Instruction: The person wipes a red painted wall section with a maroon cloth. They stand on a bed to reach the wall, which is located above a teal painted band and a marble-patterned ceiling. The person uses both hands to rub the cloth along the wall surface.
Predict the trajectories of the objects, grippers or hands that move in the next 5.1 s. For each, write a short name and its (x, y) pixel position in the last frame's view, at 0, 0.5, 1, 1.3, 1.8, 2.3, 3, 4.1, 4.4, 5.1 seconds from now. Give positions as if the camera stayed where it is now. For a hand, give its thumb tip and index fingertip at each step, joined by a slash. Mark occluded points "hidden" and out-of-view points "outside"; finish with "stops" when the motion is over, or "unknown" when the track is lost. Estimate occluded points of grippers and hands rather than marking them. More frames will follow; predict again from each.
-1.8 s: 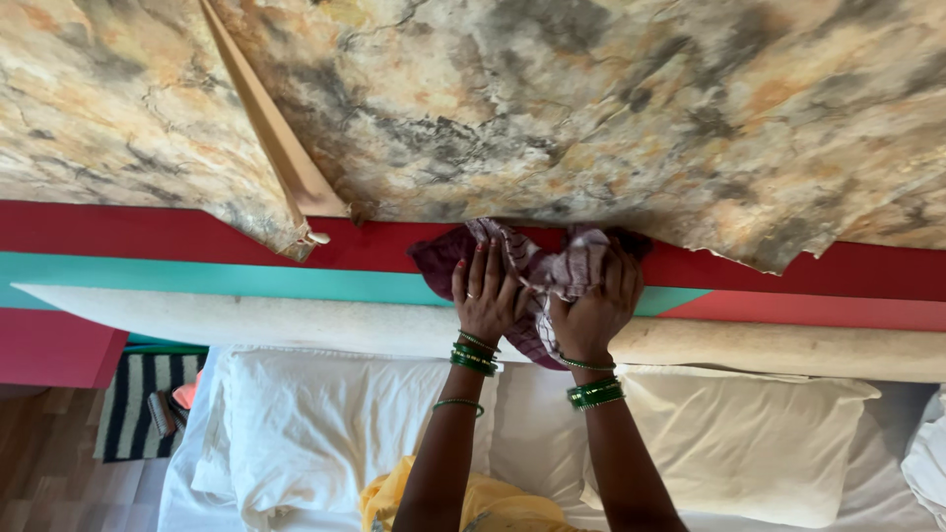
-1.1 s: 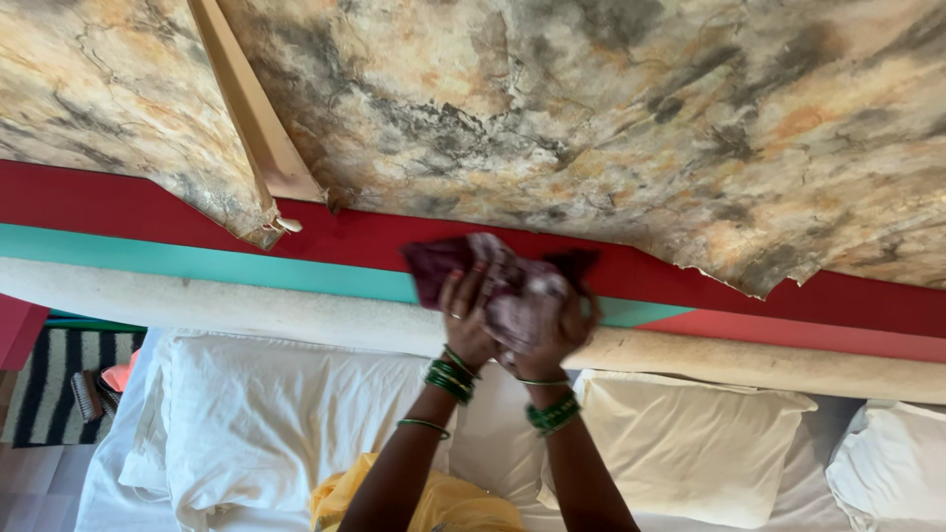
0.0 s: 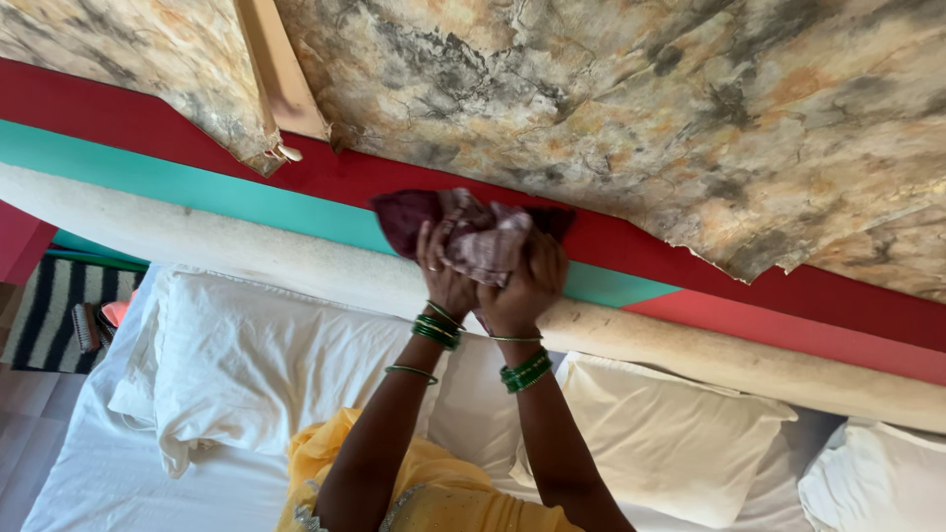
maroon checked cloth: (477, 239) (509, 270) (471, 280) (516, 300) (534, 303) (576, 279) (562, 266) (551, 262) (554, 259) (536, 266)
left hand: (493, 260)/(482, 234) (480, 245)/(471, 218) (475, 287)/(467, 254) (505, 303)/(505, 276) (511, 299)/(516, 272) (536, 266)/(529, 244) (540, 260)/(530, 228) (534, 257)/(524, 230) (535, 257)/(533, 246) (549, 271)/(561, 233)
right hand: (487, 258)/(517, 223) (560, 266)/(584, 252) (471, 299)/(491, 273) (531, 305)/(540, 287) (549, 288)/(550, 270) (628, 277)/(679, 258) (597, 278)/(612, 250) (574, 256)/(568, 212) (566, 271)/(566, 206) (563, 296)/(557, 223)

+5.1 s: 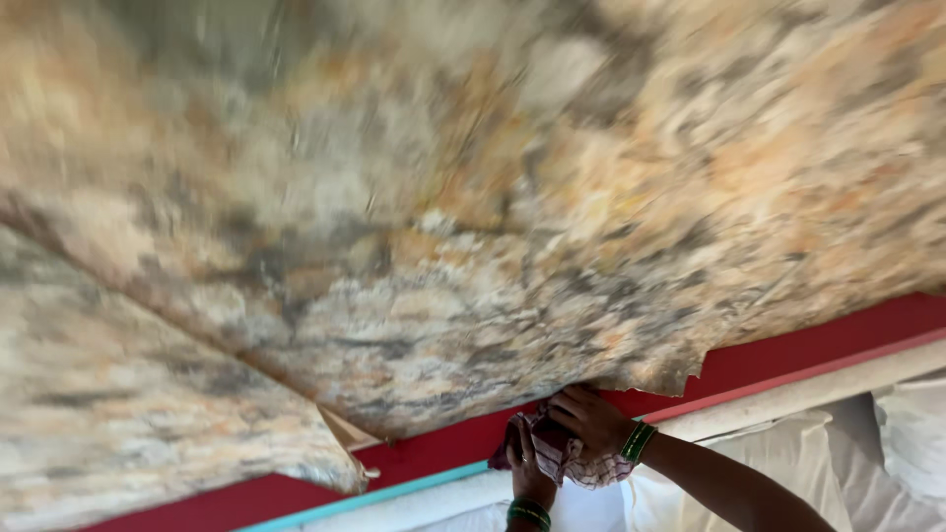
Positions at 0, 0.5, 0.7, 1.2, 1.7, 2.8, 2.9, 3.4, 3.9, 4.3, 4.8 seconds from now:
maroon checked cloth: (551, 446) (543, 423) (556, 434) (755, 417) (827, 367) (861, 332) (849, 335) (862, 330) (857, 338) (872, 328) (885, 317)
left hand: (561, 447)/(554, 417) (552, 450)/(544, 416) (569, 446)/(560, 412) (720, 435)/(729, 405) (795, 365)/(828, 345) (816, 339)/(838, 318) (816, 349)/(833, 322) (871, 346)/(886, 325) (872, 340)/(881, 324) (867, 336)/(873, 323) (858, 336)/(865, 320)
right hand: (579, 456)/(548, 409) (556, 445)/(559, 406) (582, 451)/(575, 408) (769, 413)/(762, 391) (823, 374)/(800, 358) (896, 355)/(909, 350) (877, 348)/(898, 348) (880, 347)/(865, 352) (836, 362)/(820, 353) (893, 331)/(881, 331) (911, 318)/(929, 326)

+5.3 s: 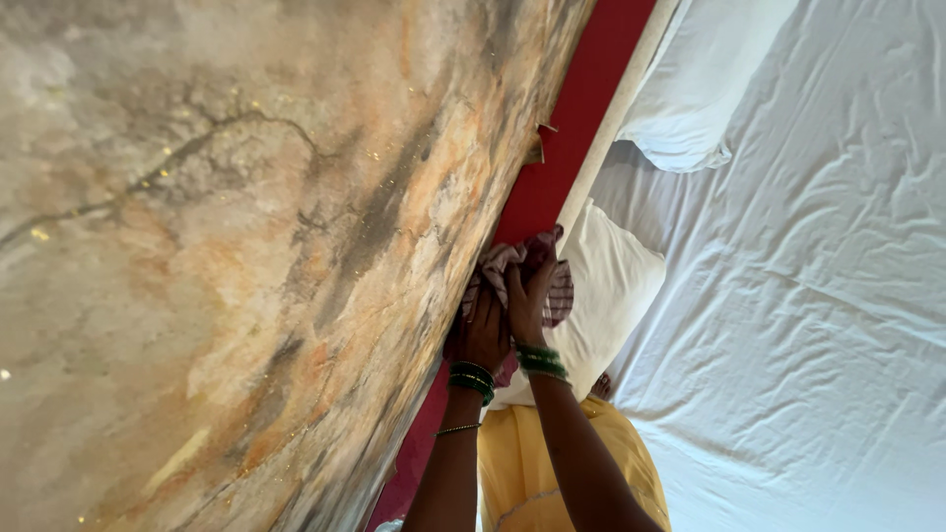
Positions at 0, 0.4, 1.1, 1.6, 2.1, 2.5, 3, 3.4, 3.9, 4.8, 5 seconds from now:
maroon checked cloth: (508, 270) (509, 251) (511, 243) (556, 142) (584, 74) (602, 118) (587, 57) (573, 89) (582, 54) (596, 39) (596, 44)
left hand: (502, 315)/(497, 287) (507, 314)/(502, 280) (518, 314)/(510, 273) (563, 204)/(559, 157) (587, 157)/(594, 99) (596, 159)/(614, 119) (601, 132)/(596, 75) (590, 167)/(579, 118) (598, 141)/(588, 85) (597, 134)/(608, 78) (599, 144)/(600, 79)
right hand: (512, 264)/(549, 240) (528, 215)/(566, 206) (531, 208)/(575, 193) (579, 118)/(609, 104) (611, 35)/(638, 24) (595, 101)/(609, 84) (605, 3)/outside (584, 57)/(649, 19) (600, 9)/outside outside outside

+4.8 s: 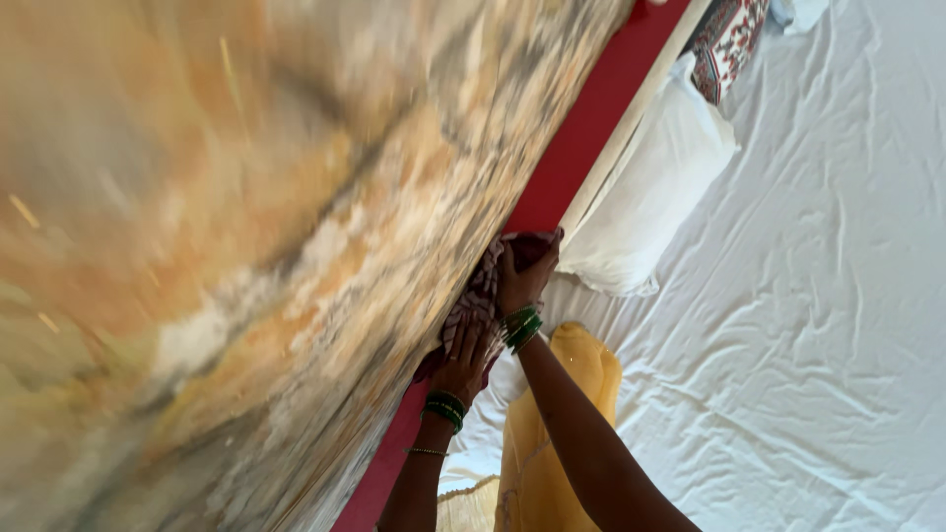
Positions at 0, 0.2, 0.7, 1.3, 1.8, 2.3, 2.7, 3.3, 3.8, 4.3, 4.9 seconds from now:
maroon checked cloth: (482, 291) (482, 294) (522, 231) (545, 199) (547, 199) (536, 229) (542, 202) (518, 238) (533, 213) (529, 219) (525, 223)
left hand: (479, 360)/(488, 324) (483, 363)/(483, 320) (515, 283)/(525, 243) (568, 224)/(564, 195) (535, 261)/(539, 223) (540, 265)/(536, 234) (539, 255)/(531, 227) (528, 268)/(522, 245) (539, 270)/(529, 240) stops
right hand: (504, 247)/(561, 231) (499, 245)/(561, 225) (538, 182)/(601, 157) (587, 188)/(554, 180) (600, 144)/(616, 126) (553, 227)/(548, 213) (594, 139)/(618, 123) (534, 228)/(566, 204) (538, 186)/(556, 152) (535, 207)/(541, 175) (532, 219)/(534, 186)

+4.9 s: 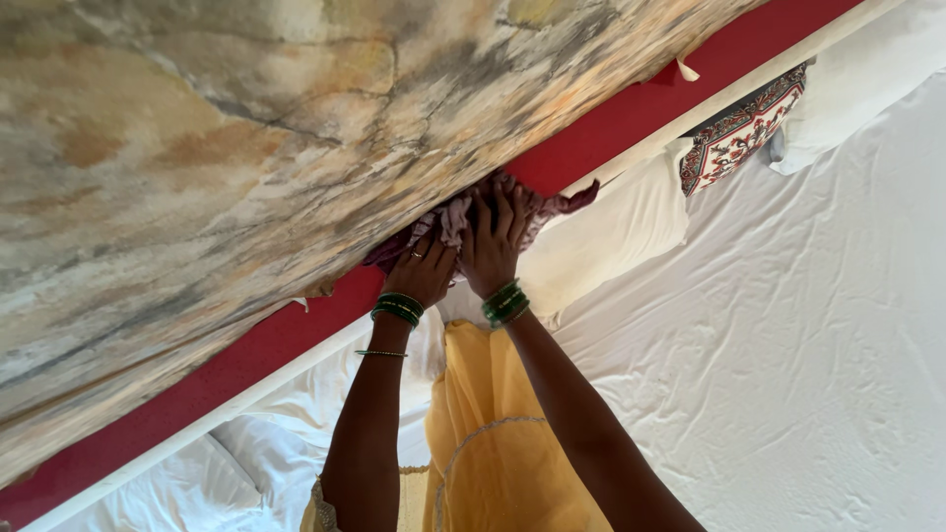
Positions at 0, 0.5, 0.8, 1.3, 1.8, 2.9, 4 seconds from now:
maroon checked cloth: (461, 220) (494, 206) (516, 193) (546, 190) (610, 142) (630, 128) (639, 123)
left hand: (453, 269)/(454, 243) (457, 262)/(465, 223) (493, 252)/(506, 216) (546, 222)/(571, 182) (623, 166)/(637, 138) (643, 143)/(665, 110) (650, 139)/(673, 102)
right hand: (468, 221)/(486, 191) (525, 178)/(557, 148) (550, 182)/(592, 179) (539, 211)/(532, 191) (638, 157)/(609, 130) (615, 167)/(600, 150) (650, 135)/(626, 120)

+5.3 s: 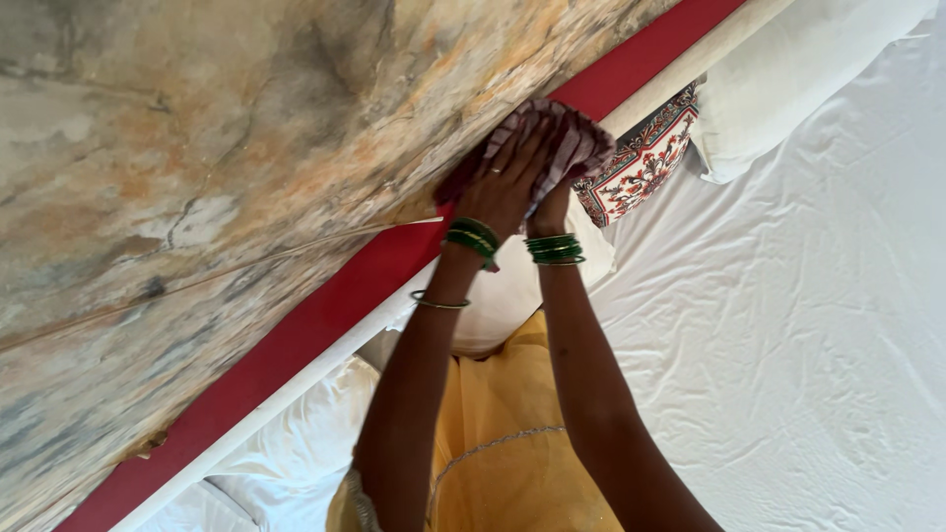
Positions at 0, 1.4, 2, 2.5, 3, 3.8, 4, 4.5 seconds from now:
maroon checked cloth: (540, 148) (632, 83) (637, 65) (645, 41) (665, 6) (668, 9) (648, 28) (654, 16)
left hand: (527, 187)/(547, 138) (611, 111)/(651, 60) (634, 94)/(660, 42) (621, 103)/(629, 64) (634, 90)/(657, 25) (621, 104)/(643, 46) (625, 101)/(633, 56) (630, 94)/(638, 48)
right hand: (579, 162)/(549, 131) (626, 107)/(625, 82) (652, 93)/(655, 75) (672, 30)/(725, 20) (682, 2)/outside outside (668, 11)/outside outside

